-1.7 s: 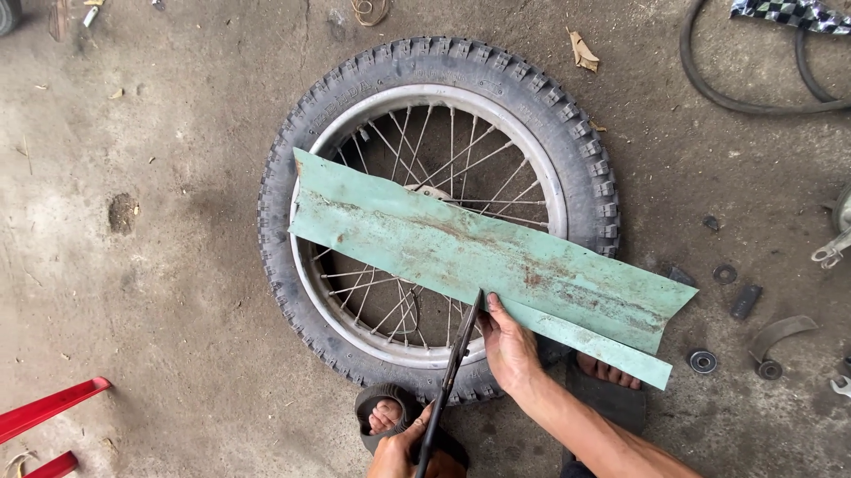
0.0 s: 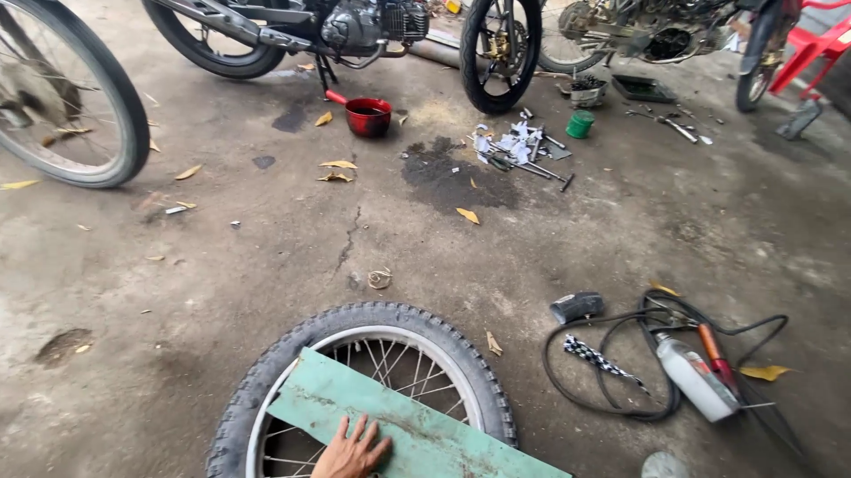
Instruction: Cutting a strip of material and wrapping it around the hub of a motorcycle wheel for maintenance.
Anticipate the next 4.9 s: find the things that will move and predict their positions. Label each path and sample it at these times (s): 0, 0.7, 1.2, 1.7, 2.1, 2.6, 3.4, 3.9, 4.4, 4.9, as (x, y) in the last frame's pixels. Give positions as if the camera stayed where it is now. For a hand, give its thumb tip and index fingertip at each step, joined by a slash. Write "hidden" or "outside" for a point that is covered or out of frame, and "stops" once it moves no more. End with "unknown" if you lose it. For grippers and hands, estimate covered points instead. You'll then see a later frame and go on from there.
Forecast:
large green metal sheet: (406, 432) outside outside stops
narrow green metal strip: hidden hidden hidden (376, 418) (368, 421) (373, 417) (377, 474) outside outside (404, 462)

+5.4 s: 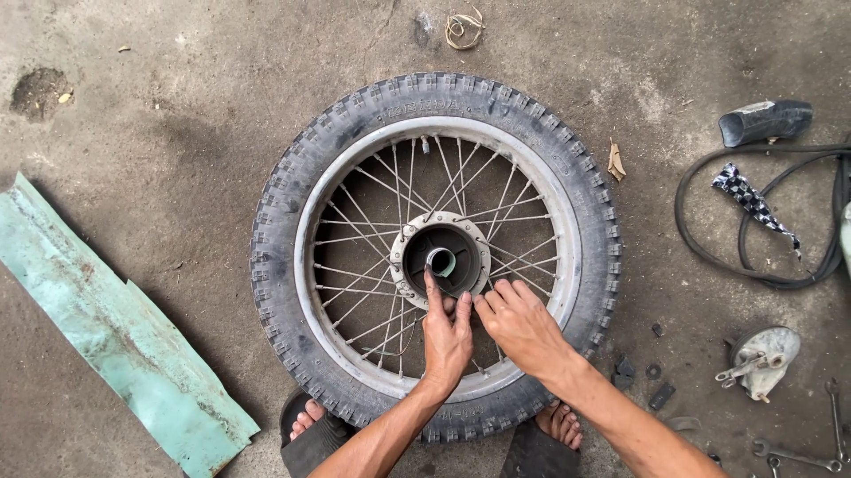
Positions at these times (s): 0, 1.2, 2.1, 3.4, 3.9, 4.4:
narrow green metal strip: (463, 289) (474, 253) (447, 240) (449, 238) stops
left hand: (464, 299)/(427, 272) (447, 283)/(441, 249) (432, 280)/(437, 255) (448, 275)/(438, 255) (448, 277)/(438, 256) (437, 276)/(436, 250)
right hand: (489, 312)/(482, 303) (470, 257)/(501, 228) (457, 250)/(460, 217) (461, 242)/(469, 217) (458, 241)/(466, 213) (461, 242)/(456, 228)

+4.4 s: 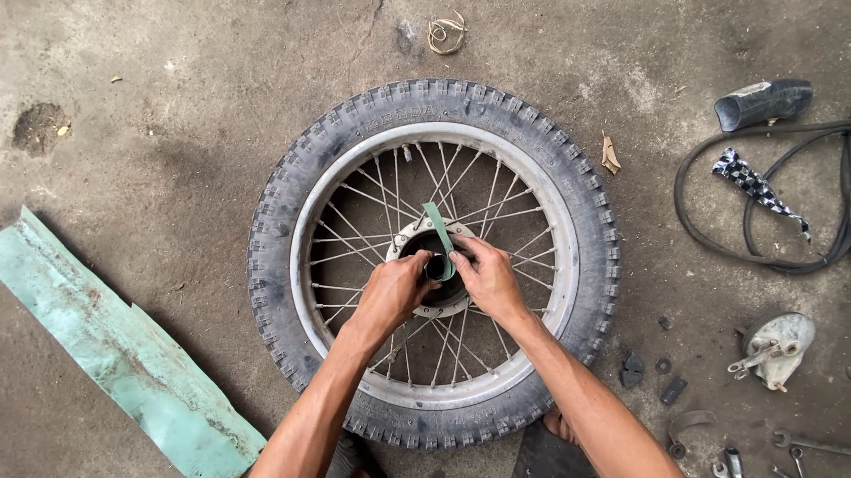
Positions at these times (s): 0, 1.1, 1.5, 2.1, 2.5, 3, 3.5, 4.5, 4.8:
narrow green metal strip: (444, 243) (442, 247) (437, 248) (442, 246) (466, 246) (507, 288) (472, 301) (485, 352) (469, 292)
left hand: (433, 286)/(430, 261) (434, 271)/(438, 253) (442, 290)/(436, 261) (446, 293)/(436, 261) (450, 297)/(432, 260) (476, 334)/(482, 323) (480, 350)/(480, 360) (477, 352)/(467, 369) (480, 345)/(481, 334)
right hand: (454, 251)/(448, 237) (456, 254)/(449, 244) (451, 251)/(442, 244) (453, 248)/(446, 241) (474, 261)/(491, 230) (524, 301)/(552, 271) (501, 353)/(494, 348) (488, 355)/(490, 345) (494, 332)/(488, 325)

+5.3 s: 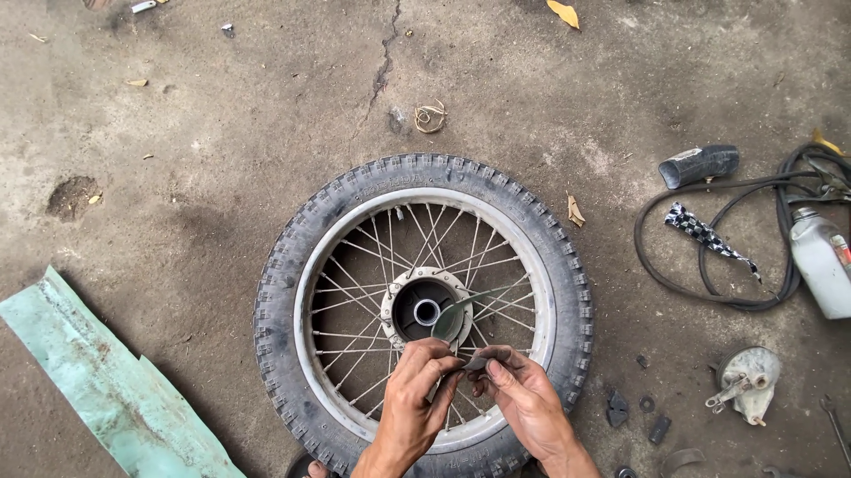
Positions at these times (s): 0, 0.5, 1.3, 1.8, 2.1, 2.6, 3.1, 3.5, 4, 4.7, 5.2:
narrow green metal strip: (453, 329) (447, 291) (430, 304) (429, 307) (429, 305) (438, 321) (437, 326) (435, 323) (429, 330) (433, 314) (434, 308)
left hand: (461, 372)/(460, 361) (418, 332)/(418, 329) (430, 328)/(420, 297) (433, 325)/(425, 298) (433, 322)/(425, 297) (433, 319)/(427, 295) (431, 321)/(427, 296) (429, 324)/(431, 294) (424, 327)/(421, 305) (421, 341)/(426, 298) (415, 310)/(428, 296)
right hand: (489, 366)/(479, 352) (476, 306)/(499, 269) (440, 308)/(439, 307) (438, 308)/(437, 309) (441, 311)/(435, 309) (445, 307)/(437, 303) (445, 307)/(439, 298) (439, 306)/(441, 297) (425, 320)/(434, 301) (437, 309)/(441, 298) (439, 322)/(441, 303)

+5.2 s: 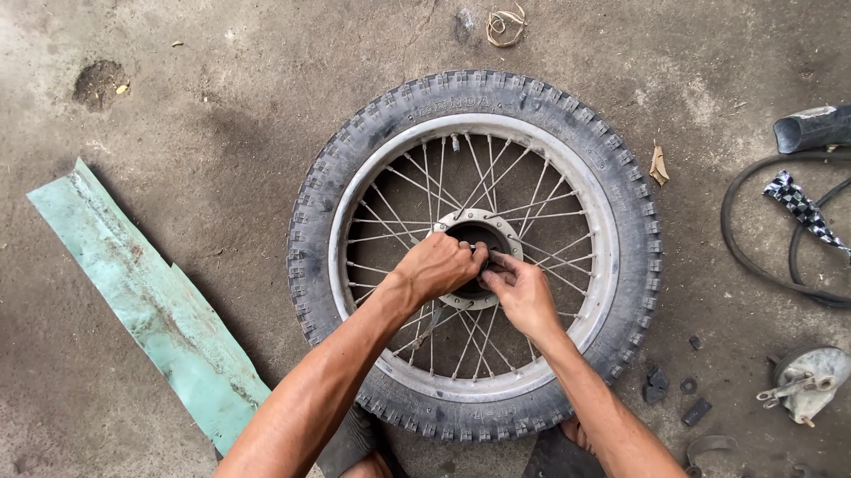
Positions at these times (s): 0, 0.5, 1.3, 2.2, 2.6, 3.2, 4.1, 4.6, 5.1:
narrow green metal strip: (481, 263) (481, 266) (468, 262) (516, 337) (508, 361) (479, 403) (467, 389) (478, 415) (491, 447)
black-handled tin snips: (226, 475) (226, 475) (226, 475) (222, 472) (293, 464) (415, 448) (209, 467) hidden hidden
left hand: (460, 262)/(476, 248) (461, 265)/(475, 249) (263, 382)/(265, 372) (434, 394)/(418, 365) unknown
right hand: (485, 278)/(488, 257) (476, 280)/(484, 253) (484, 278)/(480, 269) (509, 384)/(512, 371) (507, 405)/(507, 391) (493, 454)/(482, 417) (475, 430)/(473, 415) unknown

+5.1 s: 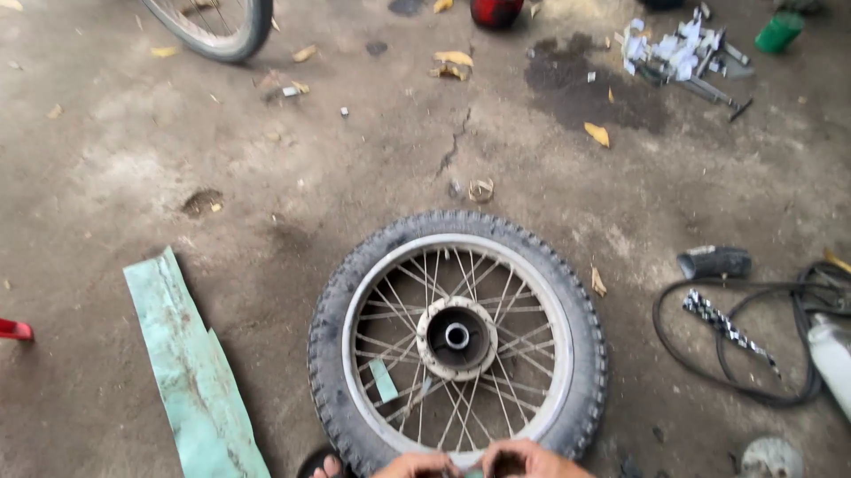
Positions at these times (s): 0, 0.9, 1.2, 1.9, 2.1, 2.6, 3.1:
narrow green metal strip: (472, 471) (458, 325) stops
left hand: outside (449, 332)/(450, 330) (447, 329)/(448, 328) (452, 333)/(451, 329) (450, 333)/(450, 332) (450, 335)/(446, 337) (434, 343)/(449, 326)
right hand: outside/(482, 475) (464, 333)/(465, 330) (461, 344)/(462, 338) (467, 344)/(464, 339) (466, 345)/(464, 339) (459, 345)/(460, 340) (456, 341)/(457, 339)

